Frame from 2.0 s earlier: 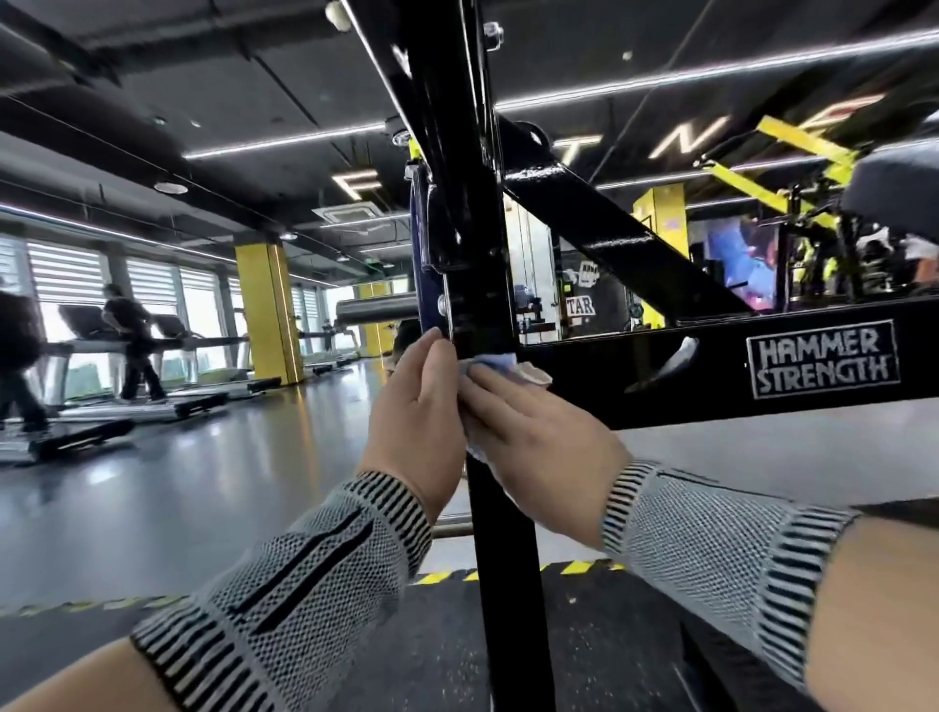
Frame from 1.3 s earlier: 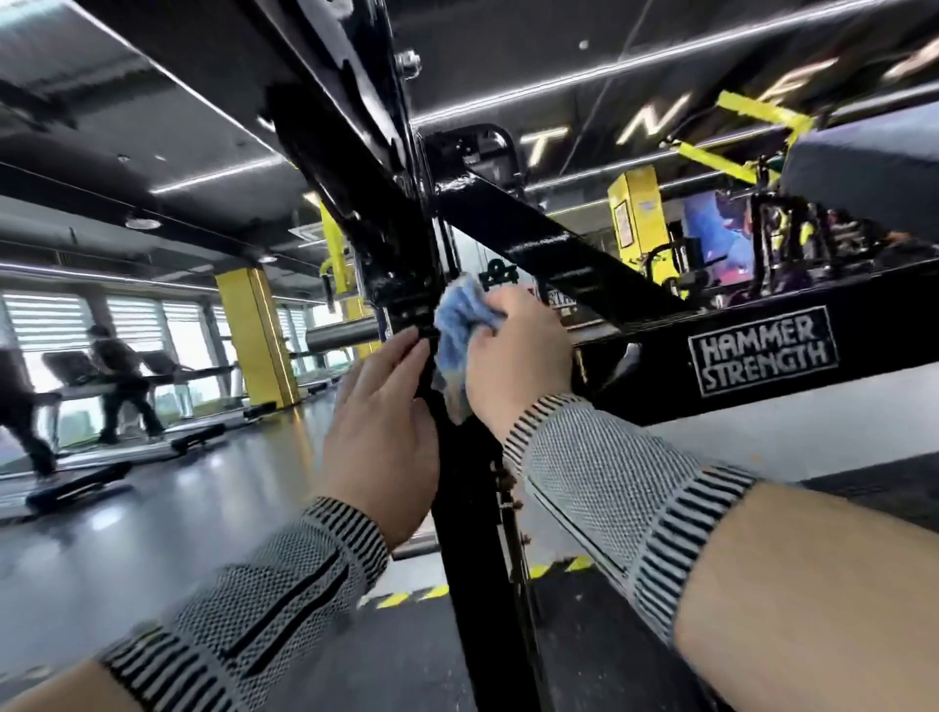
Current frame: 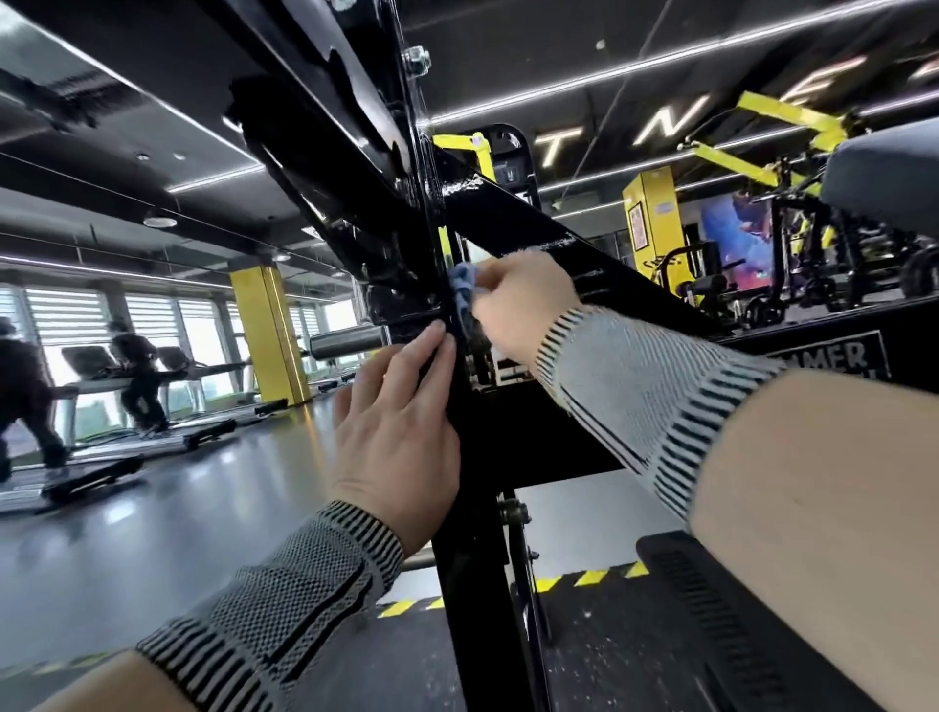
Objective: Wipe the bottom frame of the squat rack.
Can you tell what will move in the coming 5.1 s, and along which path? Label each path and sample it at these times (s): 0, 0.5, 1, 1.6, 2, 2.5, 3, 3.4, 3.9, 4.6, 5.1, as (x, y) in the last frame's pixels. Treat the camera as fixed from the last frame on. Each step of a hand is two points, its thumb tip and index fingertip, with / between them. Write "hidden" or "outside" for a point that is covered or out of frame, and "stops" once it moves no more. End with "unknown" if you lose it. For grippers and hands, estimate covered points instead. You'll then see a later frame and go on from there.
blue and white cleaning cloth: (464, 298) (485, 328) (453, 386) (429, 470) (502, 707) (524, 572) (532, 615) outside outside outside outside
left hand: (445, 413)/(443, 341) (446, 426)/(447, 340) (460, 492)/(456, 417) (400, 637)/(431, 605) (454, 705)/(461, 617) outside/(491, 632) outside/(514, 699) outside outside outside outside
right hand: (478, 295)/(472, 300) (500, 306)/(501, 312) (473, 396)/(455, 379) (469, 498)/(437, 457) outside (537, 593)/(506, 554) (550, 656)/(517, 632) outside outside outside outside

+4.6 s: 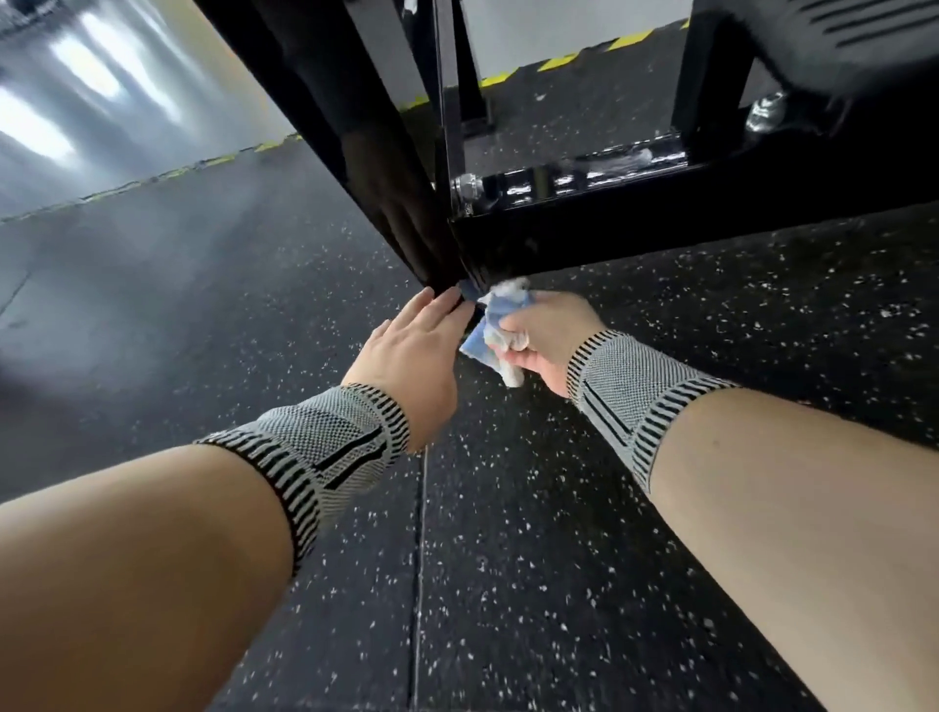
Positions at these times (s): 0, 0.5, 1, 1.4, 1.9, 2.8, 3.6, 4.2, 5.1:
blue and white cleaning cloth: (497, 329) (723, 503) hidden hidden hidden hidden hidden hidden hidden
left hand: (435, 354)/(466, 281) (669, 431)/(664, 426) unknown
right hand: (502, 328)/(495, 317) (763, 411)/(677, 451) unknown

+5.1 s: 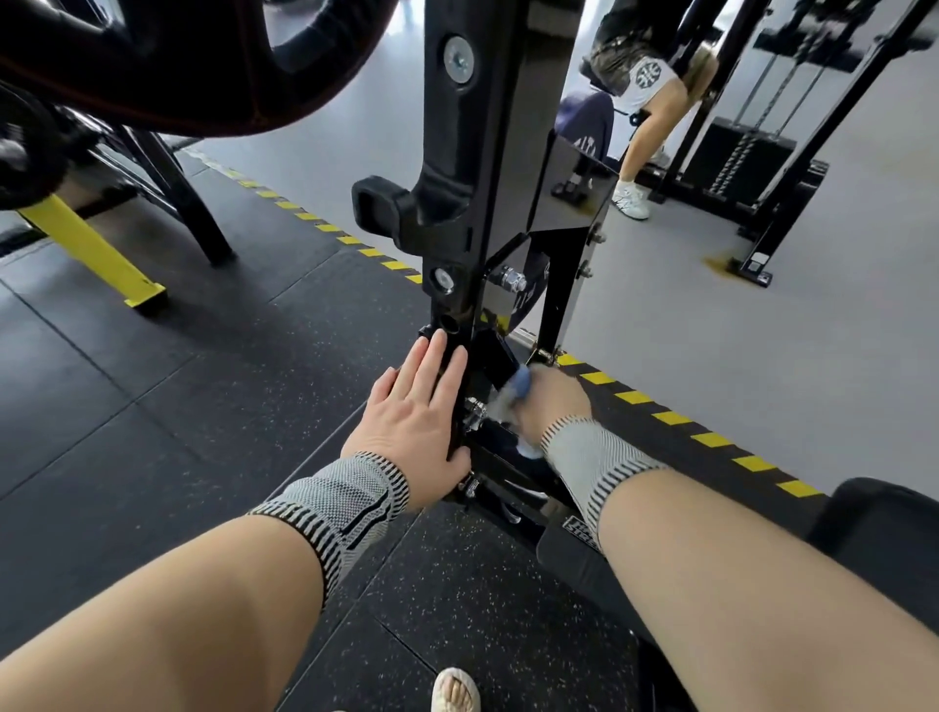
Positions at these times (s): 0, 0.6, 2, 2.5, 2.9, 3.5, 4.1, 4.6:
blue and white cleaning cloth: (511, 396) (521, 420) (478, 350) (517, 253) (429, 333) (478, 387) (517, 316) (469, 293)
left hand: (467, 438)/(455, 336) (468, 439)/(454, 338) (457, 426)/(446, 332) (458, 417)/(437, 328) (437, 396)/(428, 318) (444, 412)/(441, 331) (447, 420)/(443, 334) (427, 329)/(423, 255)
right hand: (527, 409)/(526, 395) (528, 416)/(530, 411) (490, 346)/(477, 337) (511, 276)/(500, 255) (431, 326)/(438, 338) (469, 392)/(470, 380) (535, 320)/(529, 306) (475, 298)/(471, 277)

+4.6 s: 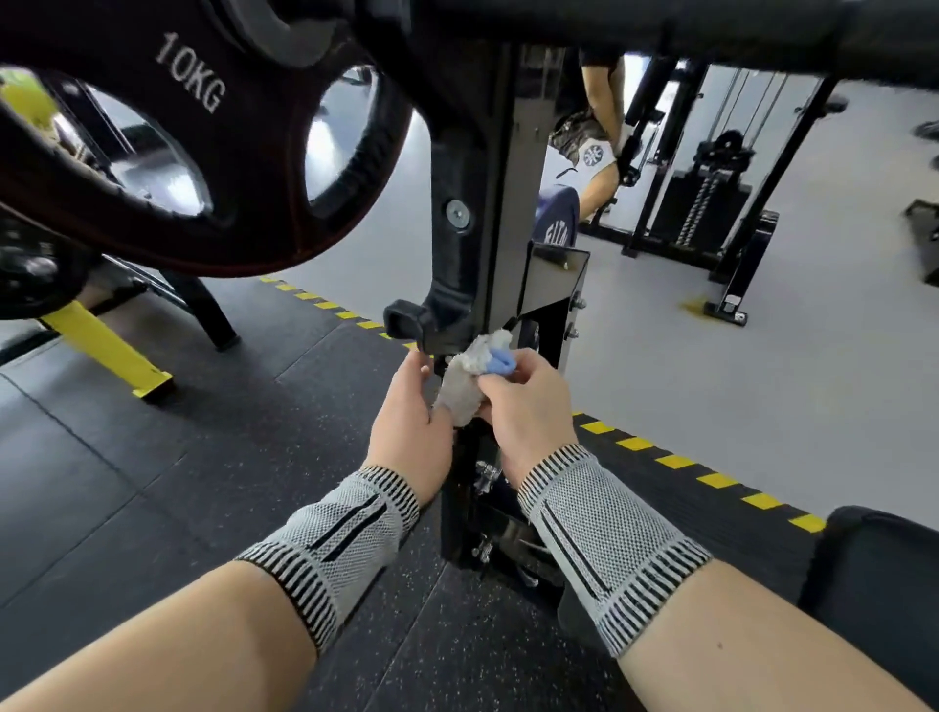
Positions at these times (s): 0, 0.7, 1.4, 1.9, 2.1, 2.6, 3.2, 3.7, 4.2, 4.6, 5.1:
blue and white cleaning cloth: (475, 371) (511, 261) (510, 212) (500, 231) (477, 169) (512, 167) (504, 161) outside outside outside outside
left hand: (441, 405)/(434, 342) (464, 272)/(426, 217) (446, 272)/(420, 171) (452, 269)/(418, 157) (452, 276)/(425, 174) (462, 286)/(426, 160) (432, 88)/outside outside outside unknown
right hand: (480, 375)/(476, 358) (514, 268)/(512, 247) (512, 213)/(511, 172) (509, 221)/(512, 193) (477, 166)/(499, 131) (523, 176)/(520, 143) (512, 162)/(499, 148) outside outside outside outside

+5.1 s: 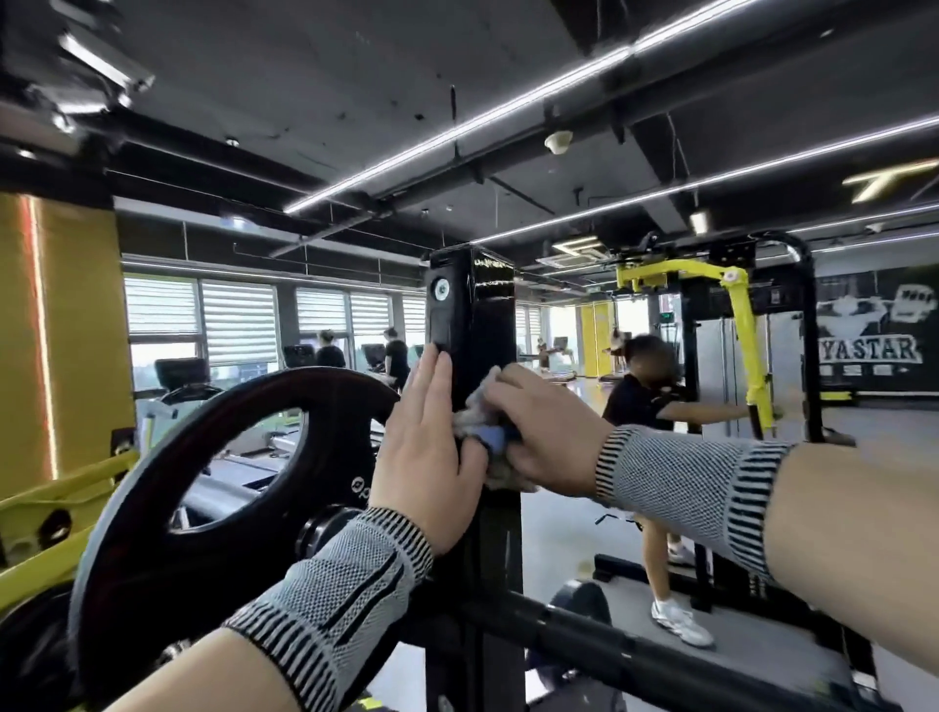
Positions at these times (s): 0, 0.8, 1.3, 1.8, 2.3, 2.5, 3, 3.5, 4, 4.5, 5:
blue and white cleaning cloth: (486, 429) (464, 320) (491, 319) (499, 459) (502, 458) (507, 404) (509, 442) (499, 381) (519, 346) (360, 444) outside
left hand: (475, 422)/(441, 342) (464, 424)/(437, 364) (468, 429)/(437, 355) (471, 486)/(487, 411) (470, 456)/(463, 370) (465, 458)/(460, 371) (468, 451)/(460, 361) (468, 452)/(459, 362) (462, 433)/(462, 357) (332, 458)/(354, 459) outside
right hand: (496, 436)/(477, 409) (481, 325)/(464, 307) (493, 320)/(492, 299) (496, 460)/(482, 424) (504, 477)/(502, 446) (499, 412)/(500, 389) (504, 453)/(504, 429) (487, 387)/(493, 365) (505, 323)/(519, 328) (361, 437)/(384, 423) outside

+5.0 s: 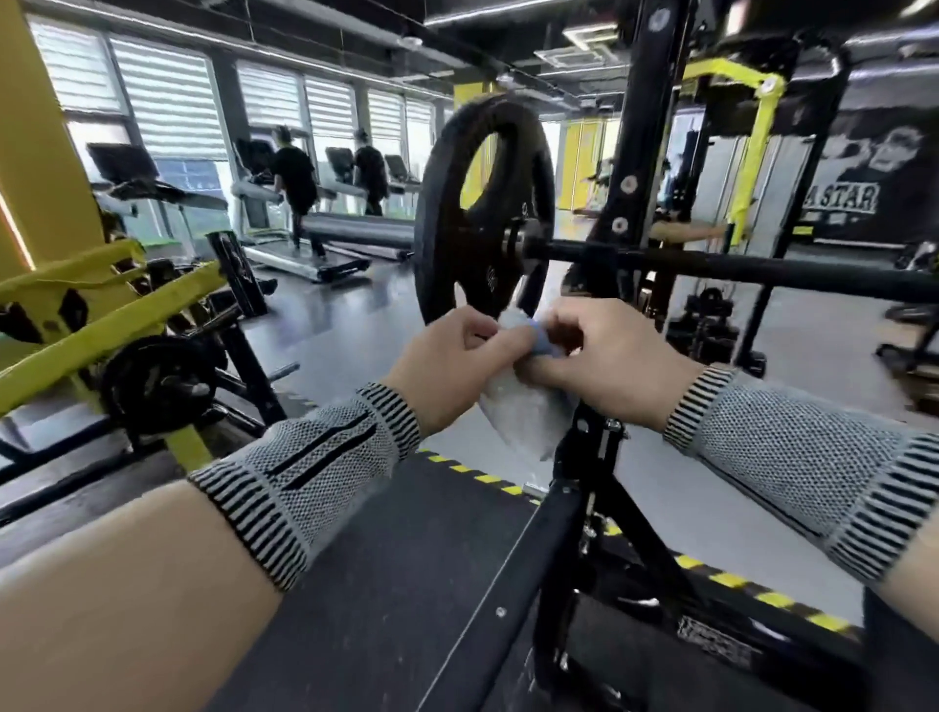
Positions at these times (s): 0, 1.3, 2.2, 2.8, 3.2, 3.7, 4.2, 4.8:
blue and white cleaning cloth: (525, 389) (173, 464) (199, 373) (305, 341) (369, 320) (426, 313) (514, 319) (563, 346)
left hand: (547, 329)/(512, 342) (191, 421)/(183, 418) (214, 352)/(214, 353) (326, 311)/(324, 312) (392, 297)/(391, 297) (437, 303)/(438, 309) (522, 310)/(526, 315) (601, 330)/(606, 335)
right hand: (515, 367)/(531, 354) (208, 441)/(212, 442) (249, 346)/(228, 343) (330, 328)/(313, 328) (381, 314)/(362, 309) (435, 300)/(437, 298) (512, 315)/(515, 319) (559, 345)/(560, 346)

